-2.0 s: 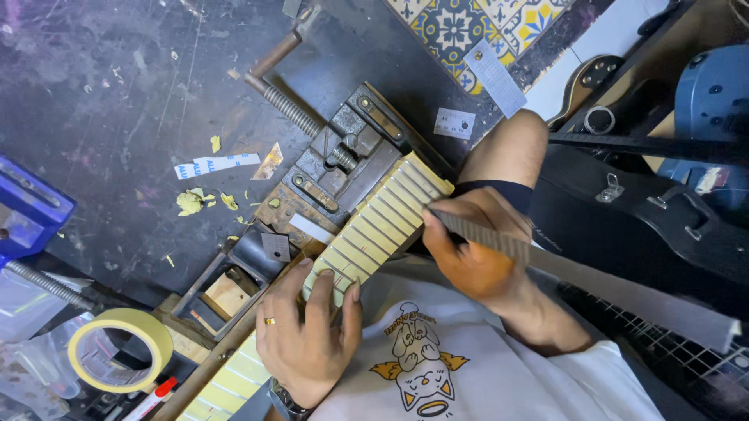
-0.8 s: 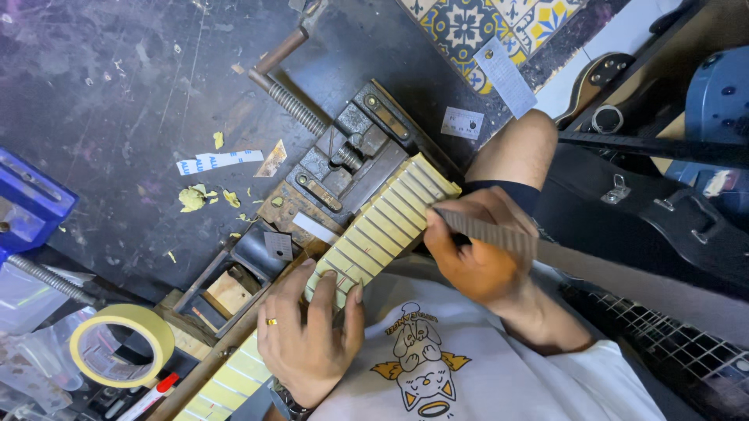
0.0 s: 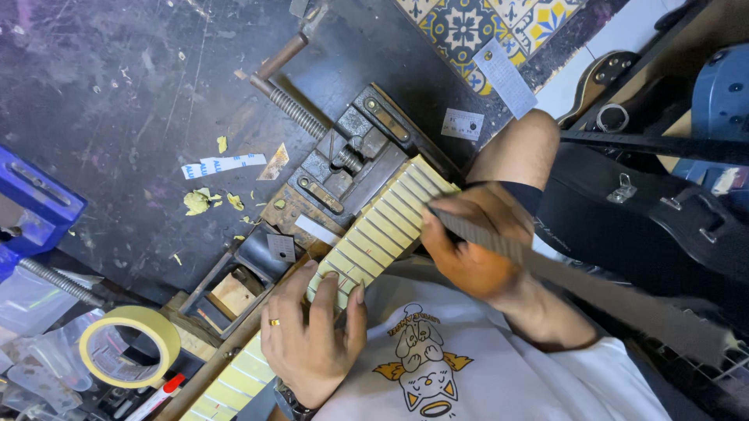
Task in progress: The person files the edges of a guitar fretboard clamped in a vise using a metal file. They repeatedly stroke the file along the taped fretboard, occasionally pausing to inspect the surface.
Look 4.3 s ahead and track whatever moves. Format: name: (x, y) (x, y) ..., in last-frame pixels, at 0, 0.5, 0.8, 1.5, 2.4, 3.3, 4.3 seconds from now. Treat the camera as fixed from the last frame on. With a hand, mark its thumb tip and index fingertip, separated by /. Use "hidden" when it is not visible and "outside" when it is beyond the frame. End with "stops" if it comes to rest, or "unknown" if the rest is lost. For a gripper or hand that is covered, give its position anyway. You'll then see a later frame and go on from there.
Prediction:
long flat metal file: (573, 278) (593, 282) (602, 260) (549, 182) (483, 277) (529, 317) (568, 313)
right hand: (430, 208)/(433, 206) (442, 219)/(449, 215) (442, 220)/(451, 219) (403, 182)/(420, 191) (400, 191)/(402, 191) (432, 224)/(439, 222) (446, 223)/(446, 225)

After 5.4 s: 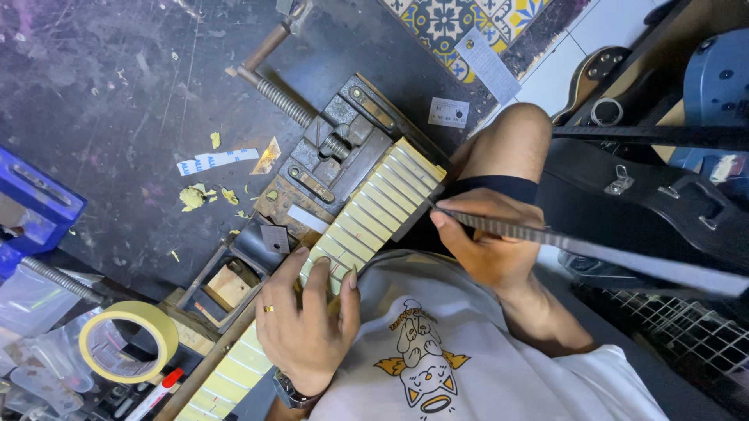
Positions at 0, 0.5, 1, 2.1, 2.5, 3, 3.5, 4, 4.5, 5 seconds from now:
long flat metal file: (588, 249) (587, 239) (515, 289) (473, 251) (528, 184) (474, 148) (594, 240) (553, 226) (512, 198) (421, 230)
right hand: (436, 211)/(443, 205) (432, 208)/(441, 202) (423, 202)/(422, 202) (390, 182)/(400, 189) (394, 177)/(401, 177) (376, 159)/(396, 172) (435, 208)/(440, 208) (408, 184)/(436, 216) (386, 162)/(417, 205) (374, 158)/(393, 177)

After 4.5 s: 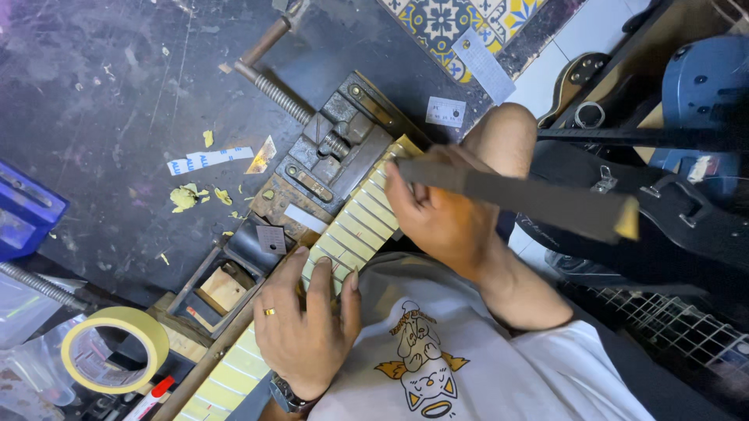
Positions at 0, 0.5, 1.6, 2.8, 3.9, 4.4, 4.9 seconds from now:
long flat metal file: (515, 194) (426, 227) (470, 217) (548, 221) (528, 313) (546, 302) (505, 278)
right hand: (389, 158)/(420, 202) (378, 153)/(396, 173) (382, 149)/(400, 187) (410, 175)/(428, 198) (433, 210)/(433, 210) (428, 200)/(434, 209) (405, 178)/(415, 188)

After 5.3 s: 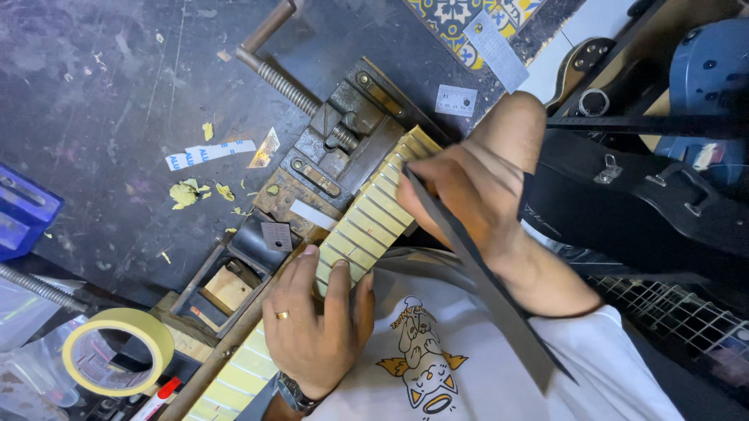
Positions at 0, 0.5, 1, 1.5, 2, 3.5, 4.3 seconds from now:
long flat metal file: (480, 275) (486, 250) (544, 280) (618, 146) (614, 214) (598, 201) (618, 183)
right hand: (407, 165)/(414, 177) (397, 159)/(409, 170) (422, 175)/(433, 187) (461, 138)/(486, 151) (451, 189)/(460, 193) (437, 184)/(450, 203) (448, 197)/(465, 215)

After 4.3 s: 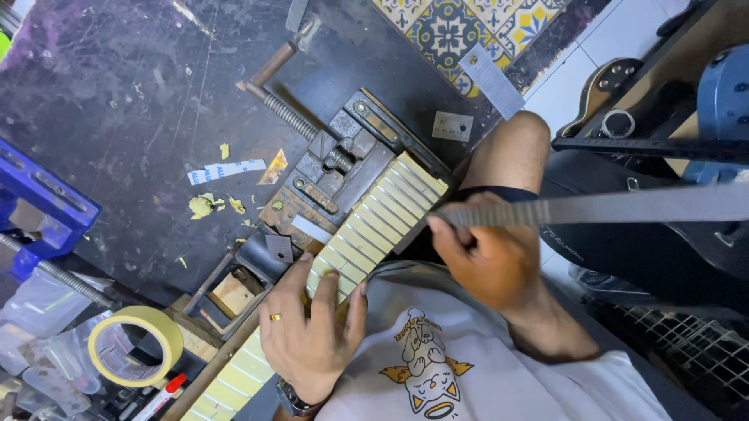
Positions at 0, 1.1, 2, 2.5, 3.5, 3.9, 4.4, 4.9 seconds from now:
long flat metal file: (594, 208) (621, 274) (553, 350) (540, 330) (495, 367) (495, 366) (539, 319) (536, 301)
left hand: (361, 282)/(331, 276) (364, 284)/(325, 277) (465, 322)/(454, 285) (418, 313)/(435, 291) (415, 322)/(428, 316) (418, 338)/(428, 293) (428, 318)/(421, 304) (431, 319)/(432, 321)
right hand: (433, 216)/(449, 234) (480, 252)/(484, 258) (457, 291)/(460, 292) (461, 316)/(440, 289) (448, 319)/(431, 296) (422, 311)/(431, 277) (437, 322)/(434, 305) (435, 323)/(436, 312)

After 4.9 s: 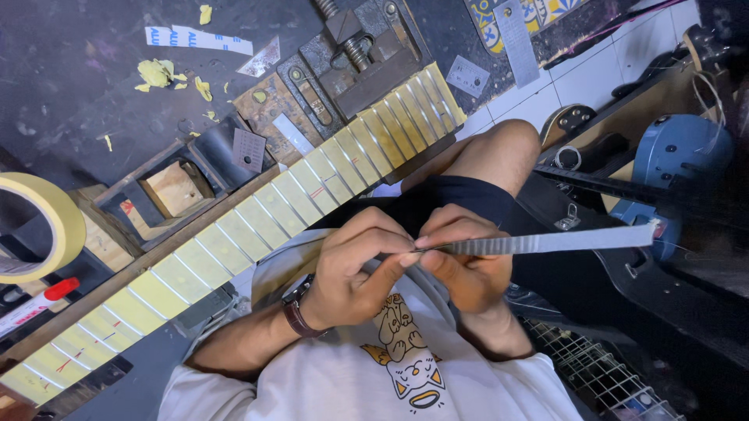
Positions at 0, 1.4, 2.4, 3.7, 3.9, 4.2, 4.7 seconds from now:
long flat metal file: (535, 243) (575, 229) (568, 200) (572, 201) (562, 117) (570, 181) (568, 156)
left hand: (416, 250)/(416, 254) (344, 196)/(319, 168) (348, 198)/(328, 168) (354, 190)/(335, 166) stops
right hand: (420, 255)/(417, 249) (442, 146)/(447, 149) (429, 136)/(443, 147) (427, 128)/(446, 139) (394, 80)/(423, 104) (419, 118)/(439, 127) (407, 100)/(436, 122)

